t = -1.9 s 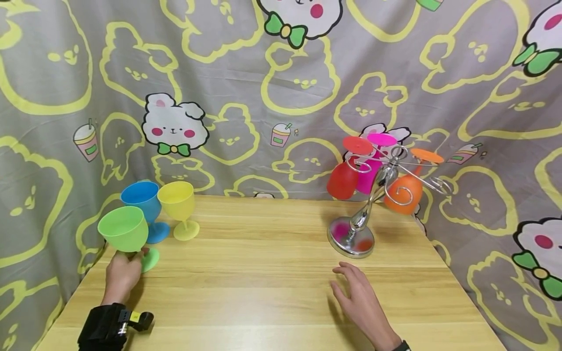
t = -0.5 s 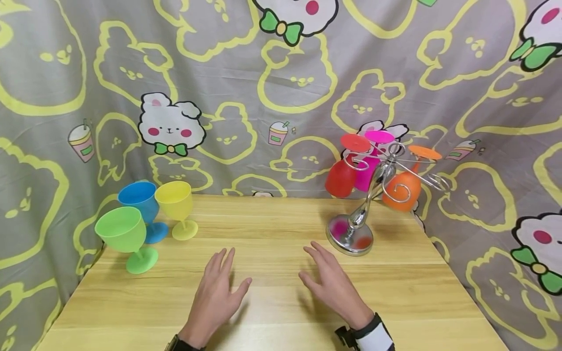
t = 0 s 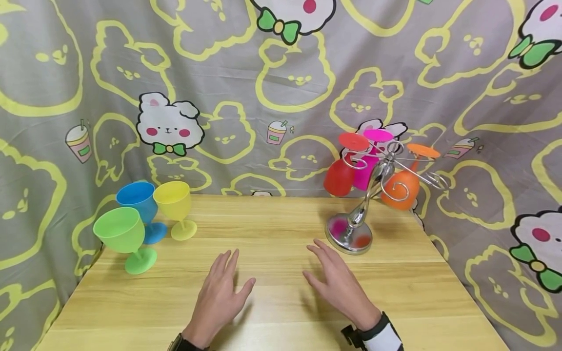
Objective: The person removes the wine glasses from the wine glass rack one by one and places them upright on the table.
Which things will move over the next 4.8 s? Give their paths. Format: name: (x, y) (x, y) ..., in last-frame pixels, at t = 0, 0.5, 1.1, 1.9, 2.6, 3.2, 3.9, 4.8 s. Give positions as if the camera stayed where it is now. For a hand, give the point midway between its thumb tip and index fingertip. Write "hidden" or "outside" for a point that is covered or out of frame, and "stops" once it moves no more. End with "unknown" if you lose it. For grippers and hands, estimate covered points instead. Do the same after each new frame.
red plastic wine glass: (342, 172) (342, 172) (342, 172) (340, 171) (337, 167) (347, 178) (309, 180) (306, 237)
right hand: (312, 260) (340, 226) (361, 138) (349, 143) (359, 137) (366, 146) (330, 143) (341, 214)

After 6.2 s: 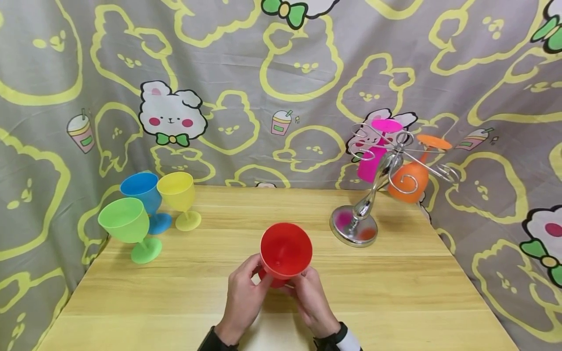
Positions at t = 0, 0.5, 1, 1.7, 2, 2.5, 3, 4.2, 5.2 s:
red plastic wine glass: (284, 255) (283, 254) (275, 250) (228, 240) (206, 234) (184, 238) (173, 230) stops
left hand: (282, 264) (281, 264) (274, 262) (235, 254) (215, 250) (194, 255) (185, 246) (194, 257) (265, 266)
right hand: (289, 264) (284, 267) (282, 262) (317, 259) (328, 266) unknown

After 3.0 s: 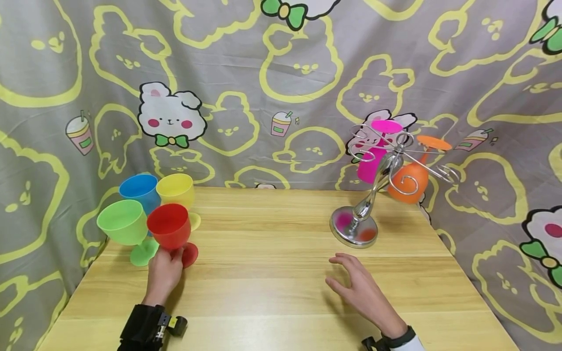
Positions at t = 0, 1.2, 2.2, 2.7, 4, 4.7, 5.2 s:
left hand: (185, 248) (194, 259) (265, 268) unknown
right hand: (333, 272) (326, 271) (312, 266) (316, 267) (456, 132) (432, 139) (442, 145)

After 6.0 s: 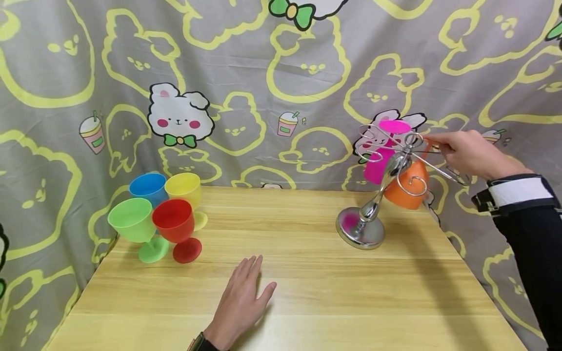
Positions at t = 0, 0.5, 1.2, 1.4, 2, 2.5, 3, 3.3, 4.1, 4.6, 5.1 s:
orange plastic wine glass: (410, 180) (417, 176) (458, 214) (448, 229) (361, 285) (306, 278) (288, 259) (285, 251) (272, 250) (255, 241) (230, 229)
right hand: (439, 141) (446, 137) (496, 171) (495, 186) (398, 239) (345, 258) (312, 273) (302, 273) (289, 270) (303, 262) (329, 266)

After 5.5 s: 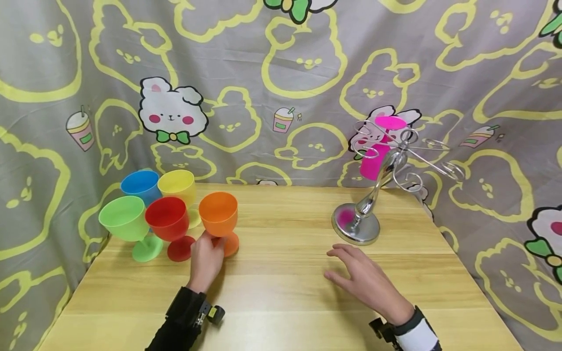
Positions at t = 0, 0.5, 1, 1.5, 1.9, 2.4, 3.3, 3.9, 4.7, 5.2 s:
orange plastic wine glass: (220, 220) (218, 213) (213, 202) stops
left hand: (228, 236) (228, 229) (223, 218) (222, 215) (220, 219) (227, 244) (233, 245) unknown
right hand: (332, 265) (331, 267) (330, 267) (334, 264) (361, 224) (424, 139) (420, 127) (420, 130) (413, 139) unknown

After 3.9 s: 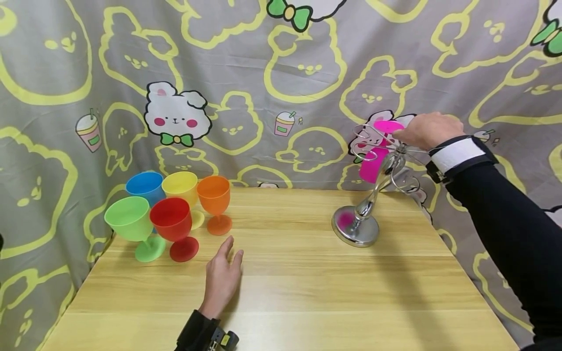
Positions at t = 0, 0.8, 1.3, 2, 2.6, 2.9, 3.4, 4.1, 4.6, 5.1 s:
magenta plastic wine glass: (375, 158) (375, 158) (375, 158) (375, 158) (375, 158) (375, 158) (375, 158) (378, 214) (379, 197) (408, 208)

